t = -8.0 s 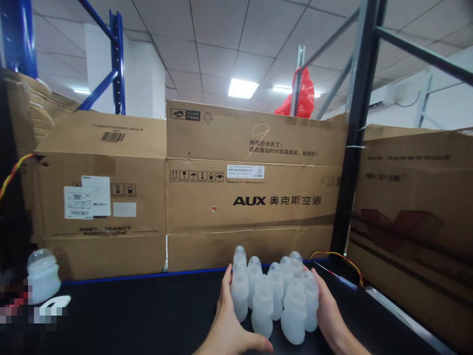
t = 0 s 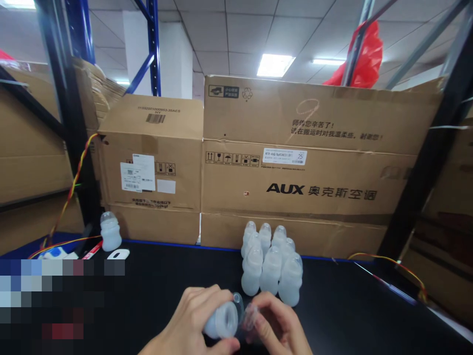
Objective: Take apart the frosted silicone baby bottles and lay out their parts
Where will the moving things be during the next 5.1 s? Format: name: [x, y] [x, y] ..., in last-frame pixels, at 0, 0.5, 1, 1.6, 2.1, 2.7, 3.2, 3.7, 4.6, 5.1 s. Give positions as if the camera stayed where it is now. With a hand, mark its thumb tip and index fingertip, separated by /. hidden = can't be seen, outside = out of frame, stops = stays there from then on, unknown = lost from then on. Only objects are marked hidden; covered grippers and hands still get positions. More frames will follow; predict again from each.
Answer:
frosted baby bottle: [217, 321] [206, 299] [191, 286] [168, 275] [168, 266] [163, 251] stops
clear dome bottle cap: [237, 304] [237, 304] [237, 304] [237, 304] [237, 304] [237, 304] [237, 304] [187, 264] [180, 260] [178, 259]
translucent bottle screw ring: [228, 319] [217, 293] [206, 281] [190, 271] [192, 268] [190, 267] [186, 250] [172, 245] [202, 260] [192, 262]
clear silicone nipple: [250, 317] [240, 316] [225, 326] [194, 289] [212, 276] [215, 268] hidden hidden hidden [206, 265]
left hand: [232, 347]/[231, 300] [213, 308]/[222, 276] [204, 287]/[201, 288] [176, 288]/[178, 278] [181, 263]/[178, 254] [194, 271]/[195, 266] [188, 247]/[188, 253] [174, 234]/[179, 238] [199, 266]/[203, 257] [204, 291]/[202, 299]
right hand: [253, 310]/[246, 318] [241, 323]/[238, 319] [231, 338]/[226, 326] [196, 292]/[191, 287] [217, 274]/[213, 276] [224, 272]/[216, 258] [211, 284]/[197, 263] [211, 281]/[189, 272] [217, 258]/[213, 245] [210, 261]/[205, 259]

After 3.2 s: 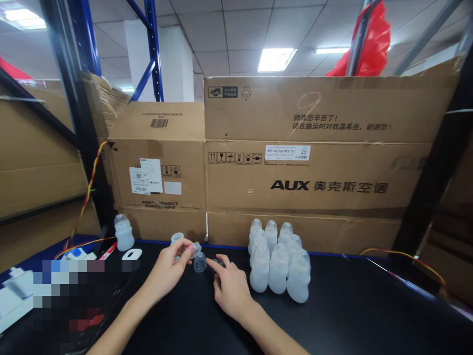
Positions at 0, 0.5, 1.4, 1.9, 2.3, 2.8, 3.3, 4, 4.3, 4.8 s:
frosted baby bottle: [259, 268] [259, 268] [259, 268] [259, 268] [259, 268] [239, 284] [214, 308] [171, 261] [218, 289] [226, 315]
clear dome bottle cap: [200, 262] [195, 262] [189, 258] stops
translucent bottle screw ring: [194, 248] [181, 245] [211, 259] [203, 260] stops
clear dome bottle cap: [262, 251] [262, 251] [262, 251] [262, 251] [262, 251] [251, 277] [253, 258] [186, 275] [187, 271] [187, 271]
translucent bottle screw ring: hidden hidden hidden hidden hidden [245, 279] [231, 279] [178, 238] [226, 285] [238, 313]
clear silicone nipple: hidden hidden hidden hidden hidden hidden [237, 270] [178, 227] [233, 280] [249, 310]
left hand: [195, 246]/[196, 252] [182, 234]/[187, 237] [208, 264]/[211, 256] [214, 288]/[211, 296] [217, 296]/[215, 304] [235, 311]/[233, 262] [233, 287]/[238, 287] [182, 242]/[177, 243] [229, 305]/[222, 282] [246, 341]/[242, 311]
right hand: [220, 281]/[206, 261] [220, 278]/[198, 270] [225, 257]/[221, 244] [218, 259]/[213, 257] [222, 256]/[213, 250] [246, 286]/[241, 268] [262, 256]/[259, 244] [191, 273]/[193, 253] [224, 284]/[226, 292] [239, 314]/[242, 316]

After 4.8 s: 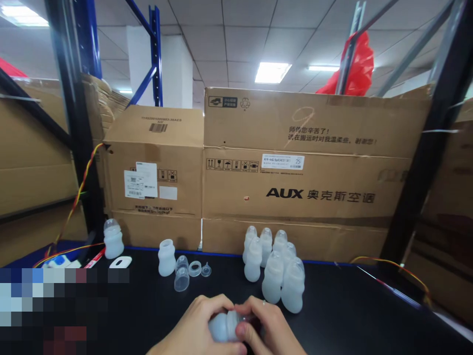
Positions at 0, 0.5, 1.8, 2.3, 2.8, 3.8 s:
frosted baby bottle: [220, 327] [210, 313] [196, 281] [188, 276] [196, 280] [194, 276]
frosted baby bottle: [273, 278] [273, 278] [273, 278] [273, 278] [273, 278] [261, 289]
translucent bottle screw ring: [232, 325] [223, 298] [232, 305] [225, 303] [224, 299] [210, 288]
clear silicone nipple: [243, 321] [241, 306] hidden hidden [234, 295] [223, 281]
clear dome bottle cap: [275, 261] [275, 261] [275, 261] [275, 261] [275, 261] [262, 280]
left hand: outside/[236, 323] [234, 314]/[227, 296] [198, 269]/[193, 266] [185, 260]/[186, 258] [194, 270]/[193, 264] [232, 322]/[232, 290]
right hand: [233, 326]/[236, 328] [246, 313]/[236, 286] [244, 331]/[229, 320] [238, 324]/[221, 309] [239, 325]/[229, 315] [264, 287]/[264, 270]

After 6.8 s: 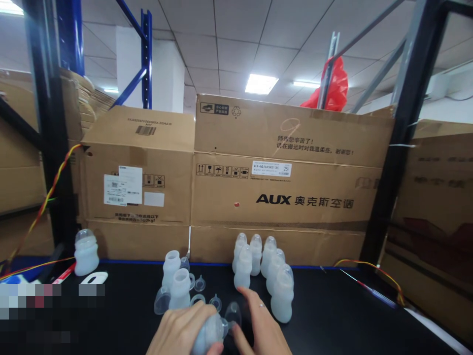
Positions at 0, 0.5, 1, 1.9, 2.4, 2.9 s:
frosted baby bottle: hidden hidden [205, 345] [207, 340] [206, 340] [205, 321]
clear dome bottle cap: [233, 315] [234, 302] stops
translucent bottle screw ring: hidden [222, 349] [216, 337] [220, 330] [242, 304] [239, 316]
clear silicone nipple: hidden [233, 349] [235, 329] [229, 325] stops
right hand: [238, 321]/[236, 292] outside [239, 316]/[231, 346] [218, 352]/[224, 324] [237, 322]/[235, 292] [247, 319]/[241, 288]

